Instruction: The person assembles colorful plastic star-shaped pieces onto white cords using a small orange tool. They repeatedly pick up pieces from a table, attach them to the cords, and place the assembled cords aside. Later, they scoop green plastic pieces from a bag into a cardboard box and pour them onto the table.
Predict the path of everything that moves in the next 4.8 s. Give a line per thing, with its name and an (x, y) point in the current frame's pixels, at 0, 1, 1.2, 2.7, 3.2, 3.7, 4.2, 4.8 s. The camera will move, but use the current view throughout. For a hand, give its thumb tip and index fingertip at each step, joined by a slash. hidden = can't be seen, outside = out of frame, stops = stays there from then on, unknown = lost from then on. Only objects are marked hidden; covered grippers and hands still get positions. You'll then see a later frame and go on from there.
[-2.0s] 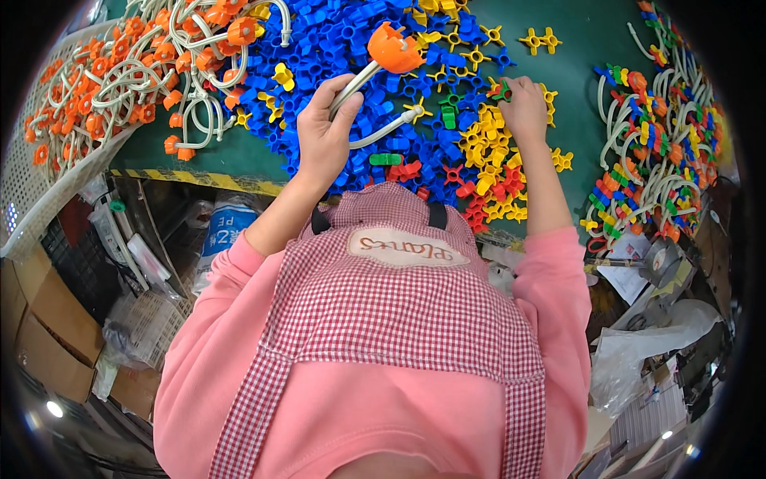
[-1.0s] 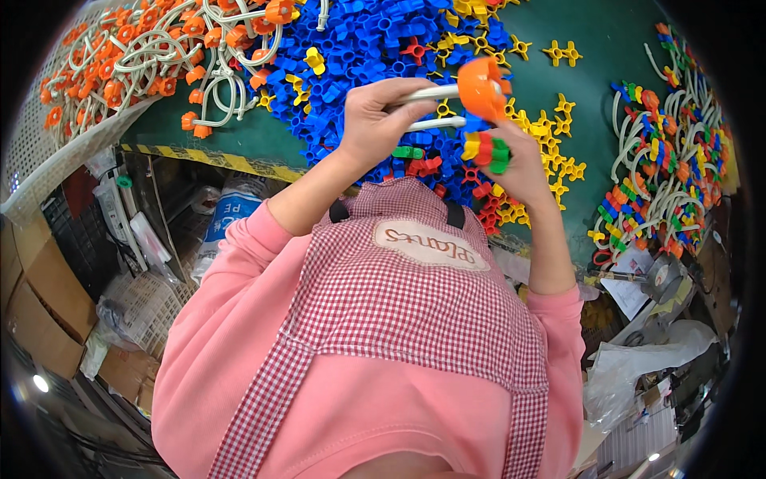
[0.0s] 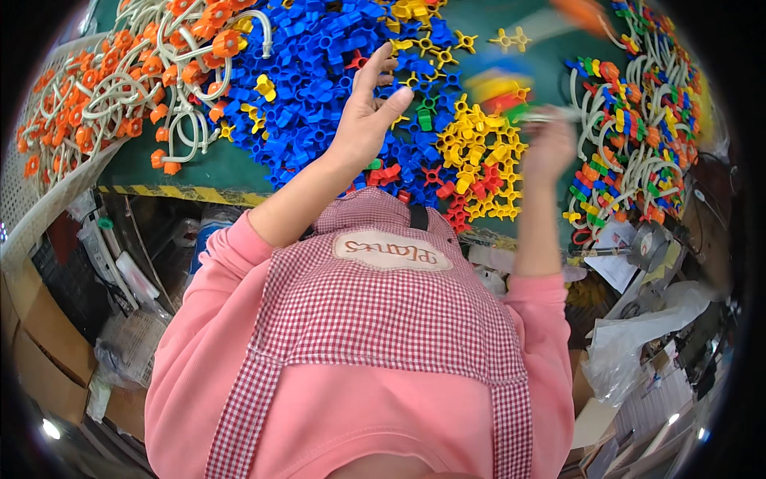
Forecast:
white cord with orange flower cap: hidden hidden hidden (279, 95) (293, 92) (327, 91) (319, 100) (322, 98)
stack of colorful plastic stars: hidden (453, 81) (454, 102) (401, 70) (379, 75) (399, 126) (415, 156) (394, 163)
left hand: (400, 87)/(391, 51) (201, 9)/outside (250, 32)/(237, 36) (281, 98)/(288, 86) (295, 100)/(295, 86) (328, 100)/(333, 83) (326, 111)/(334, 96) (320, 99)/(343, 100)
right hand: (554, 128)/(546, 120) (446, 88)/(448, 74) (447, 105)/(455, 92) (389, 81)/(401, 71) (380, 85)/(381, 65) (395, 131)/(392, 110) (421, 152)/(411, 131) (429, 142)/(424, 112)

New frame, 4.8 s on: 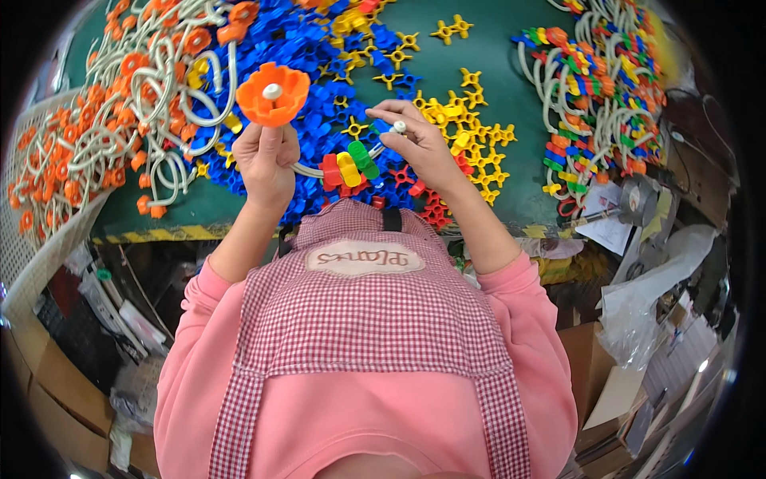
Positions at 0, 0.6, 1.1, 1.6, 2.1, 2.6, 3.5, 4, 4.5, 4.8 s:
bundle of cords with colorful stars: (560, 69) (560, 65) (544, 11) outside outside stops
white cord with orange flower cap: hidden hidden hidden hidden hidden hidden (250, 84) (287, 103) (291, 110) (289, 113)
stack of colorful plastic stars: hidden hidden hidden hidden hidden hidden (419, 118) (400, 101) (413, 78) (419, 82)
left hand: (267, 123)/(289, 119) (310, 114)/(319, 104) (329, 110)/(338, 106) (321, 106)/(327, 102) (320, 105)/(325, 100) (197, 75)/(159, 77) (301, 160)/(290, 138) (278, 123)/(266, 106) (282, 130)/(274, 116) (285, 133)/(280, 120)
right hand: (381, 140)/(371, 114) (555, 104)/(592, 123) (500, 18)/(524, 5) outside outside (386, 72)/(386, 62) (414, 125)/(423, 102) (391, 111)/(400, 92) (408, 91)/(414, 75) (425, 86)/(419, 73)

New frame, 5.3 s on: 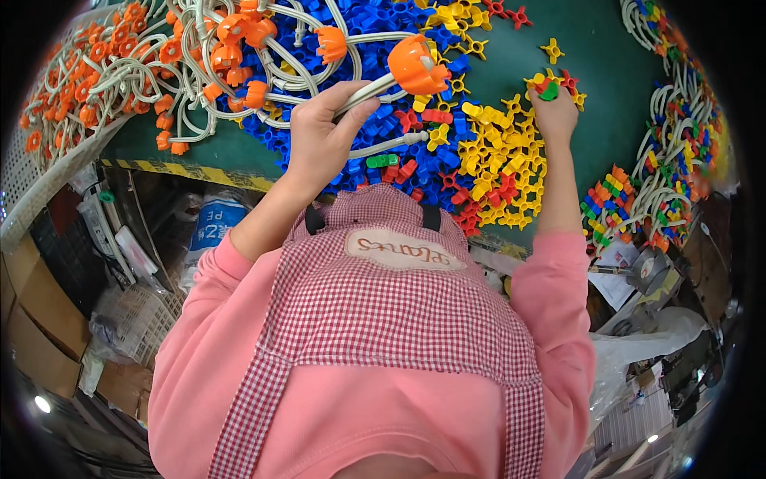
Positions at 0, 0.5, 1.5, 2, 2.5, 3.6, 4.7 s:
white cord with orange flower cap: (385, 83) (386, 69) (398, 78) (397, 92) (400, 135) (623, 134) (614, 133)
stack of colorful plastic stars: (546, 89) (483, 101) (462, 109) (469, 132) (463, 151) (634, 131) (633, 141)
left hand: (374, 103)/(372, 86) (377, 93)/(379, 79) (400, 85)/(397, 72) (407, 93)/(405, 76) (411, 117)/(418, 96) (396, 49)/(407, 18) (384, 103)/(395, 74)
right hand: (532, 90)/(545, 92) (477, 103)/(491, 92) (463, 111)/(471, 92) (473, 127)/(469, 107) (466, 140)/(473, 116) (618, 166)/(612, 162) (544, 93)/(538, 73)

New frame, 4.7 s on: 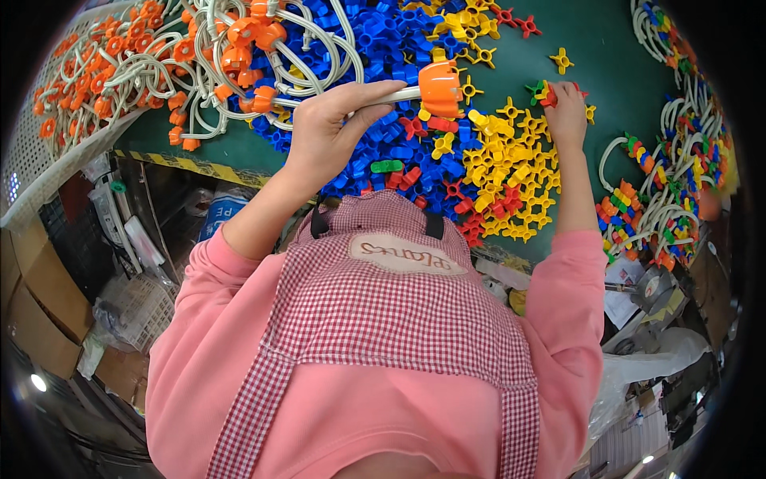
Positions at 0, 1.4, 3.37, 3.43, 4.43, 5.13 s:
white cord with orange flower cap: (407, 93) (442, 116) (614, 157) (614, 157) (614, 157) hidden
stack of colorful plastic stars: (542, 93) (446, 139) (637, 156) (637, 156) (637, 156) hidden
white cord with orange flower cap: hidden hidden (401, 79) (400, 79) (362, 68) (369, 71)
stack of colorful plastic stars: hidden hidden (485, 100) (490, 101) (464, 124) (464, 131)
left hand: (384, 110)/(395, 82) (401, 133)/(414, 110) (368, 123)/(366, 109) (371, 115)/(369, 101) (317, 93)/(329, 87) (323, 96)/(334, 90)
right hand: (551, 104)/(546, 84) (450, 151)/(455, 126) (477, 110)/(488, 95) (483, 106)/(495, 91) (463, 129)/(471, 117) (461, 138)/(467, 122)

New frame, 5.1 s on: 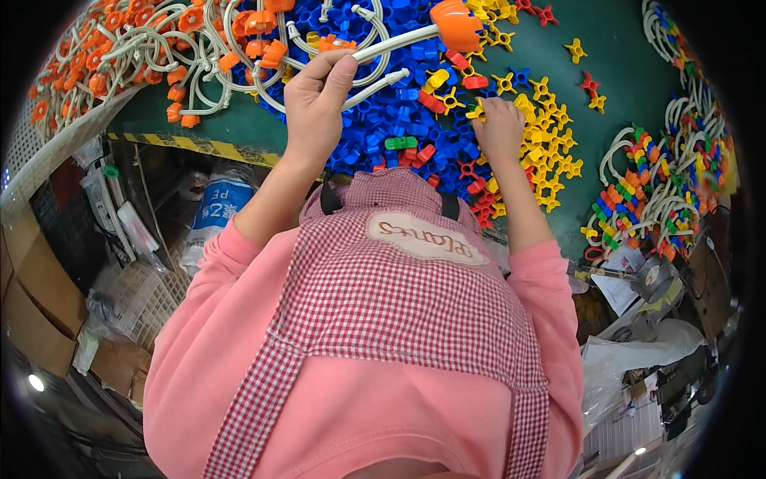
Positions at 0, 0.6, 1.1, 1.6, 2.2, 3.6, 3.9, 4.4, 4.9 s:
white cord with orange flower cap: (401, 40) (394, 37) (395, 38) (412, 40) (408, 41) (470, 93) (479, 109) (459, 47) (621, 150)
stack of colorful plastic stars: (478, 111) (507, 130) (491, 128) (492, 132) (487, 109) (465, 154) (463, 144) (498, 155) (647, 154)
left hand: (352, 61)/(362, 57) (347, 60)/(358, 56) (345, 60)/(358, 56) (356, 60)/(368, 56) (360, 61)/(371, 59) (425, 85)/(431, 88) (431, 92)/(439, 97) (423, 49)/(448, 70) (363, 86)/(351, 55)
right hand: (474, 118)/(482, 102) (497, 129)/(505, 114) (496, 138)/(499, 118) (489, 142)/(501, 134) (495, 109)/(489, 96) (462, 148)/(466, 124) (462, 152)/(475, 121) (511, 130)/(507, 118) (624, 175)/(622, 173)

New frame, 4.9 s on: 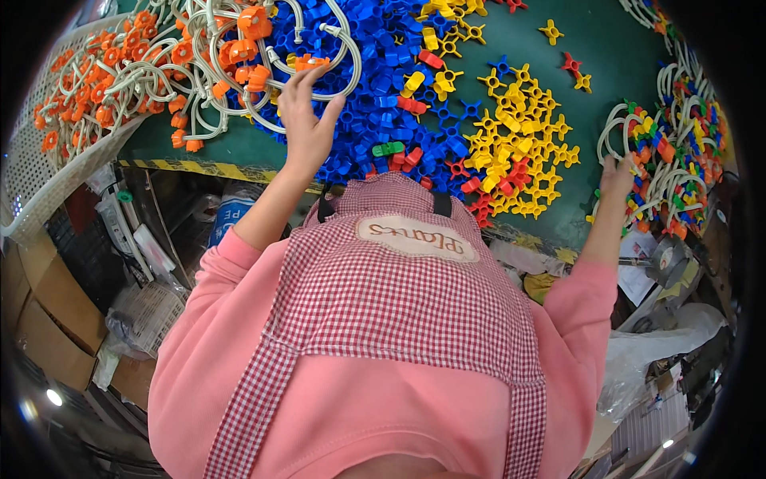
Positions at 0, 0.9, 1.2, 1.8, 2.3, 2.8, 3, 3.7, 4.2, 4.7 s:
white cord with orange flower cap: (306, 67) (327, 84) (313, 100) (369, 94) (372, 82) (416, 78) (412, 108) (398, 143) (388, 78) (424, 56)
stack of colorful plastic stars: hidden (477, 103) (492, 95) (500, 82) (576, 68) (471, 118) (457, 144) (453, 158) (468, 172) (480, 163)
left hand: (342, 98)/(326, 70) (332, 95)/(319, 84) (312, 112)/(303, 95) (370, 106)/(365, 89) (377, 91)/(376, 75) (420, 90)/(423, 73) (404, 111)/(411, 93) (393, 136)/(400, 129) (377, 71)/(404, 70) (432, 55)/(459, 49)
right hand: (624, 155)/(621, 154) (468, 106)/(485, 95) (488, 103)/(504, 79) (493, 91)/(504, 83) (558, 68)/(571, 61) (459, 132)/(463, 110) (452, 157)/(456, 129) (430, 179)/(439, 130) (508, 146)/(488, 116) (512, 151)/(507, 140)

